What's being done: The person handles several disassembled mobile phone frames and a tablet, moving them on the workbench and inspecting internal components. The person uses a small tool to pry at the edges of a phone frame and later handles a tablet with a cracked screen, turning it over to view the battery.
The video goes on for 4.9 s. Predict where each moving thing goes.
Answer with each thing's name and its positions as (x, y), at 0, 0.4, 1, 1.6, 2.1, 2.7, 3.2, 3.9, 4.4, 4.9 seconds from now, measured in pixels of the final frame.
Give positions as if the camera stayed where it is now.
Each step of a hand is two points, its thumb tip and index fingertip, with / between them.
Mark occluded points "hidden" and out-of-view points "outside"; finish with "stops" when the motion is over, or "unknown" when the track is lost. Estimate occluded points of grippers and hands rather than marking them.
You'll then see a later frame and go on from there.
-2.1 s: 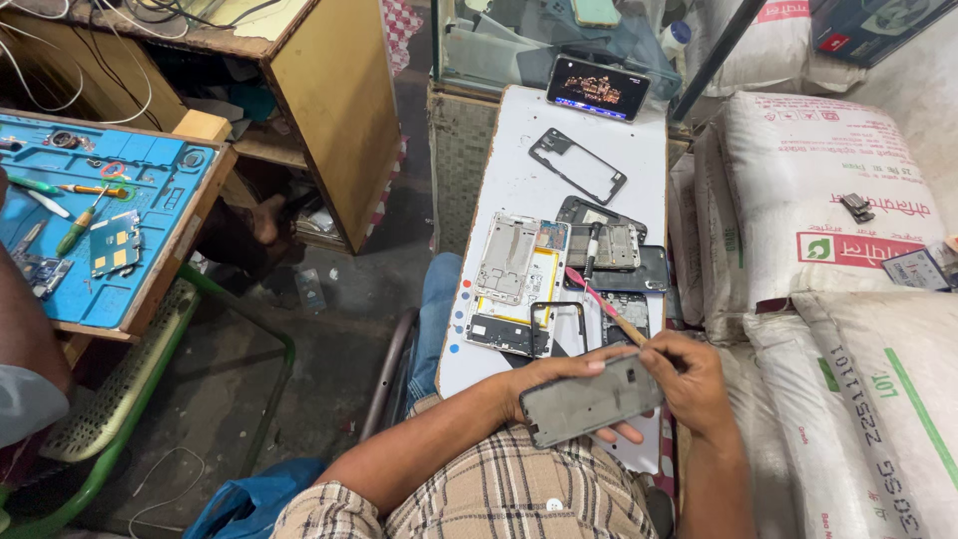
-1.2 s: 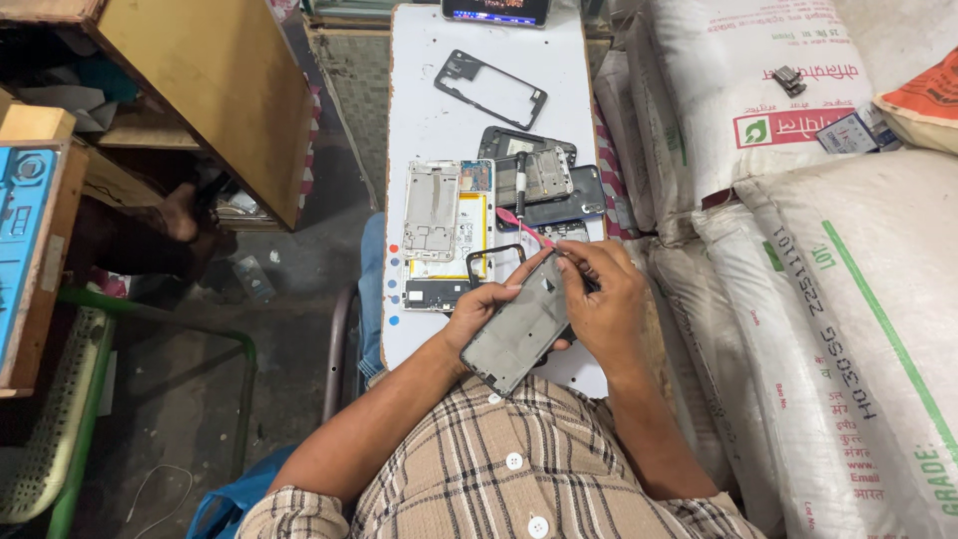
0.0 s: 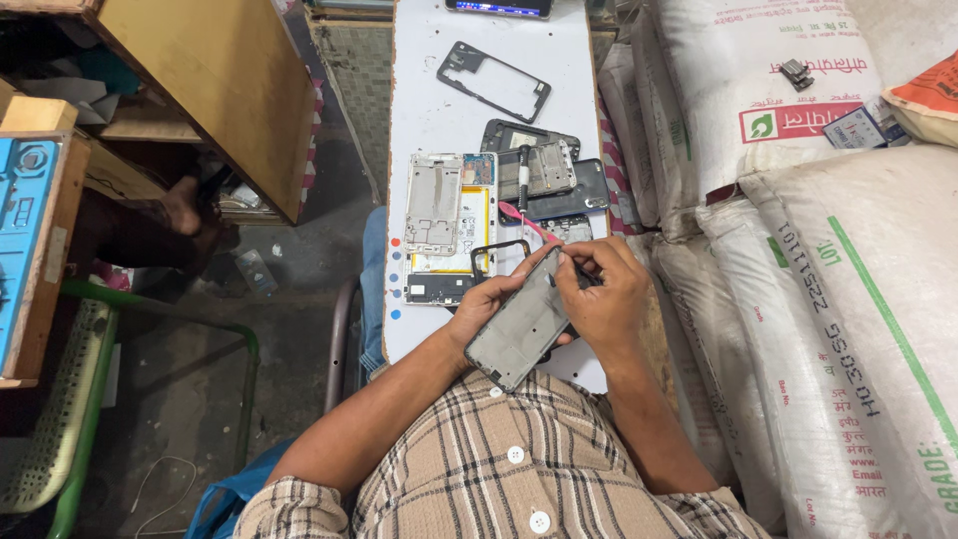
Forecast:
left hand: (521, 276)/(558, 246) (522, 274)/(557, 249) (513, 254)/(544, 232) (518, 256)/(547, 237) (509, 251)/(538, 236) (514, 259)/(542, 233) (510, 256)/(542, 236) (516, 260)/(546, 243) (521, 262)/(551, 242) (516, 256)/(544, 240)
right hand: (564, 256)/(569, 249) (560, 259)/(567, 250) (502, 311)/(508, 301) (533, 265)/(542, 255) (473, 361)/(476, 352) (510, 292)/(516, 284) (470, 367)/(470, 355) stops

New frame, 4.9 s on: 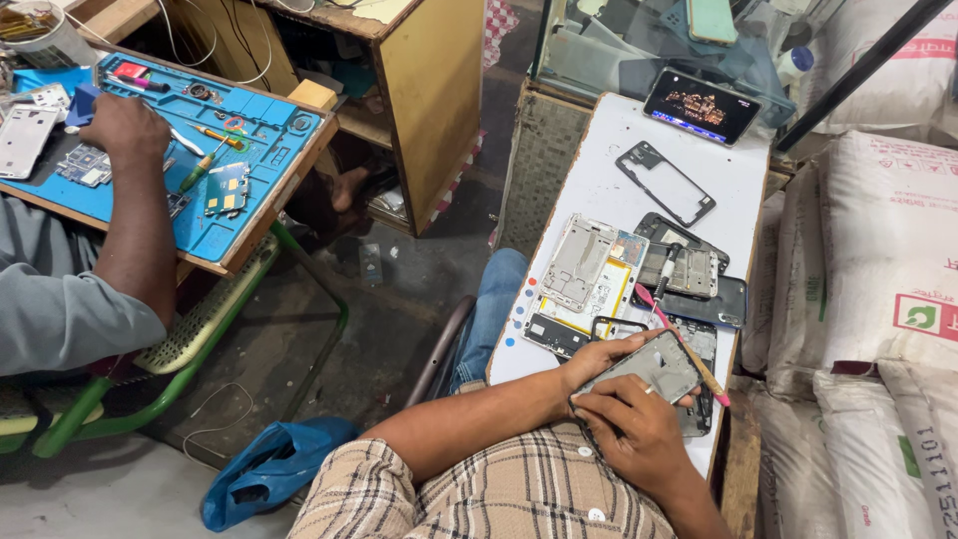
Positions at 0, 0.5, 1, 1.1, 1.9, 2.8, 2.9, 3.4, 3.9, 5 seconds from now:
left hand: (642, 337)/(673, 334) (647, 338)/(680, 349) (647, 342)/(680, 349) (647, 345)/(680, 351) (649, 344)/(684, 366) (650, 346)/(683, 377) (649, 346)/(682, 377) (649, 344)/(683, 368) (651, 346)/(686, 363) (650, 344)/(681, 370)
right hand: (583, 413)/(581, 399) (588, 406)/(580, 395) (589, 407)/(586, 392) (591, 407)/(590, 391) (586, 409)/(586, 396) (584, 413)/(582, 401) (584, 413)/(583, 402) (588, 405)/(593, 392) (588, 414)/(588, 401) (598, 394)/(604, 384)

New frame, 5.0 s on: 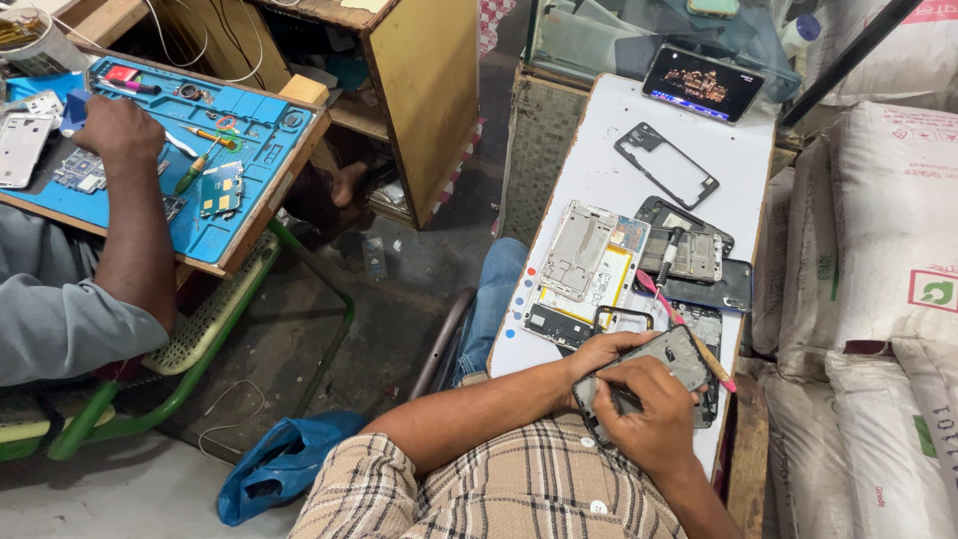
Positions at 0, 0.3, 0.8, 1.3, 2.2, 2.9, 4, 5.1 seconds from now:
left hand: (652, 332)/(685, 357) (650, 334)/(666, 369) (644, 335)/(668, 361) (637, 338)/(665, 358) (640, 336)/(665, 361) (642, 337)/(666, 358) (646, 342)/(675, 367) (649, 341)/(677, 366)
right hand: (599, 385)/(605, 375) (618, 370)/(628, 360) (627, 370)/(635, 358) (625, 380)/(619, 362) (621, 375)/(611, 358) (625, 379)/(613, 357) (601, 397)/(600, 384) (599, 387)/(604, 375)

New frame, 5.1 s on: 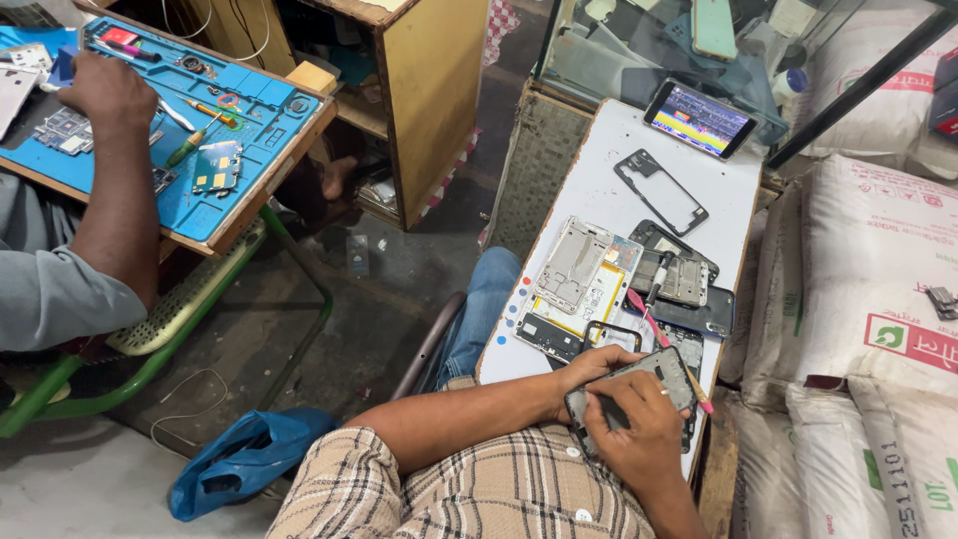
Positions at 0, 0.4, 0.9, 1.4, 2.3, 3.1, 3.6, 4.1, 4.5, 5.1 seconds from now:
left hand: (635, 358)/(660, 385) (635, 353)/(657, 378) (637, 356)/(670, 371) (639, 357)/(671, 382) (632, 358)/(668, 365) (633, 357)/(670, 373) (633, 356)/(667, 369) (635, 358)/(667, 370) (635, 357)/(670, 386) (628, 345)/(654, 372)
right hand: (590, 397)/(596, 385) (632, 380)/(639, 368) (673, 359)/(680, 349) (681, 353)/(689, 346) (678, 358)/(685, 351) (667, 358)/(674, 351) (667, 358)/(675, 351) (666, 358)/(675, 352) (661, 361)/(670, 355) (606, 387)/(614, 381)

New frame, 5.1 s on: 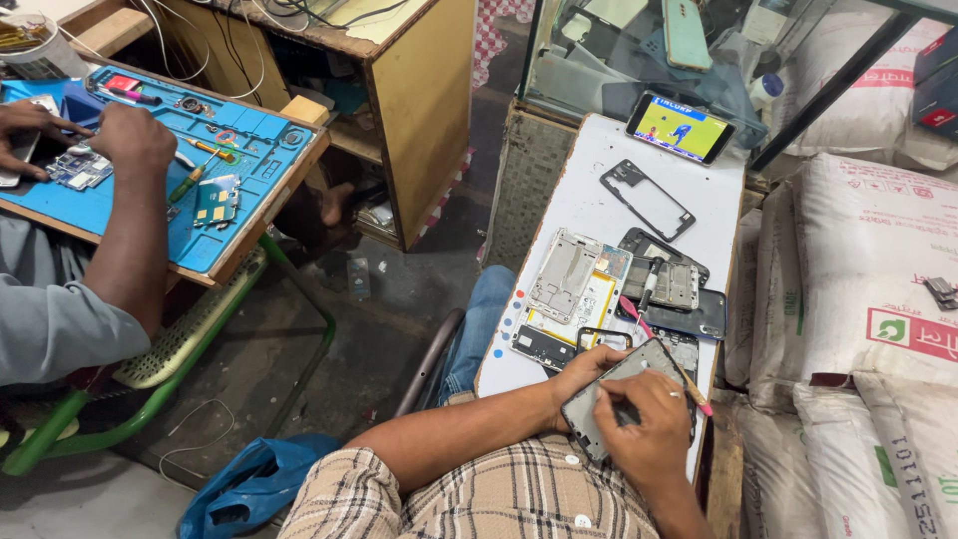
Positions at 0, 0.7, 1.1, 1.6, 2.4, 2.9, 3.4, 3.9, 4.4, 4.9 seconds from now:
left hand: (623, 353)/(650, 378) (622, 347)/(666, 377) (623, 353)/(665, 380) (627, 356)/(658, 380) (629, 364)/(659, 404) (631, 364)/(646, 392) stops
right hand: (600, 395)/(607, 388) (567, 419)/(566, 407) (586, 425)/(570, 413) (604, 401)/(605, 389) (580, 402)/(584, 391) (576, 403)/(581, 390) (575, 409)/(577, 396) (584, 411)/(583, 397) stops

